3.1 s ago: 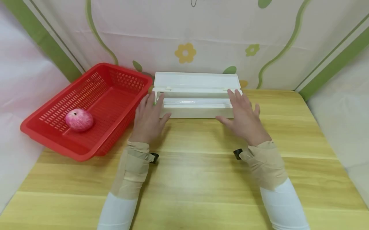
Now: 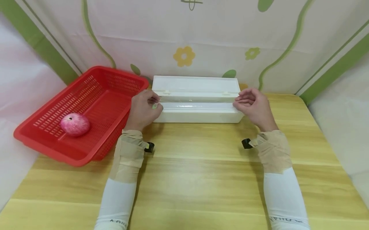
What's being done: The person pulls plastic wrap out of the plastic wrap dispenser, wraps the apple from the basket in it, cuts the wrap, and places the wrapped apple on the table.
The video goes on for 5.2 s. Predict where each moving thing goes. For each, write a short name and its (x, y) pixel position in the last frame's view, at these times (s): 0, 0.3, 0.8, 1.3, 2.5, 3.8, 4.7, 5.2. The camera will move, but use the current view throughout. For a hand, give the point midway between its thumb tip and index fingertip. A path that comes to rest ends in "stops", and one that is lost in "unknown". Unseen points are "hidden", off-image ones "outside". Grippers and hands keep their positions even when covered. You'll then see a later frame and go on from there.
clear plastic wrap sheet: (197, 102) (197, 101) (198, 101) (197, 101) (198, 99) (199, 97) stops
left hand: (159, 101) (159, 100) (159, 98) (158, 96) (158, 92) (156, 88) (155, 85) (154, 83)
right hand: (237, 100) (235, 98) (236, 95) (237, 94) (239, 91) (243, 85) (246, 82) (249, 79)

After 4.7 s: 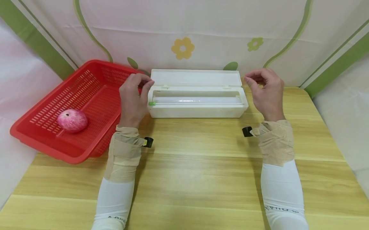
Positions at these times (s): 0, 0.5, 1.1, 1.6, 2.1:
right hand: (247, 75) (250, 72) (252, 71) stops

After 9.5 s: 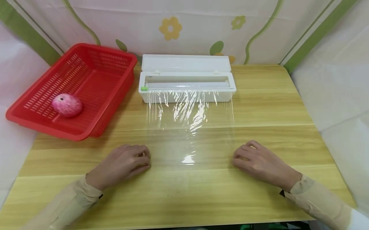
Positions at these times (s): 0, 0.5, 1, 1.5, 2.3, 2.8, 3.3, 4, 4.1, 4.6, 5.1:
left hand: (147, 169) (146, 167) (144, 164) (146, 162) (146, 147) (144, 92) (144, 90) (143, 89) (143, 89) (143, 86) (142, 85)
right hand: (237, 165) (235, 164) (235, 163) (233, 162) (242, 147) (239, 98) (231, 88) (233, 89) (233, 89) (232, 86) (233, 86)

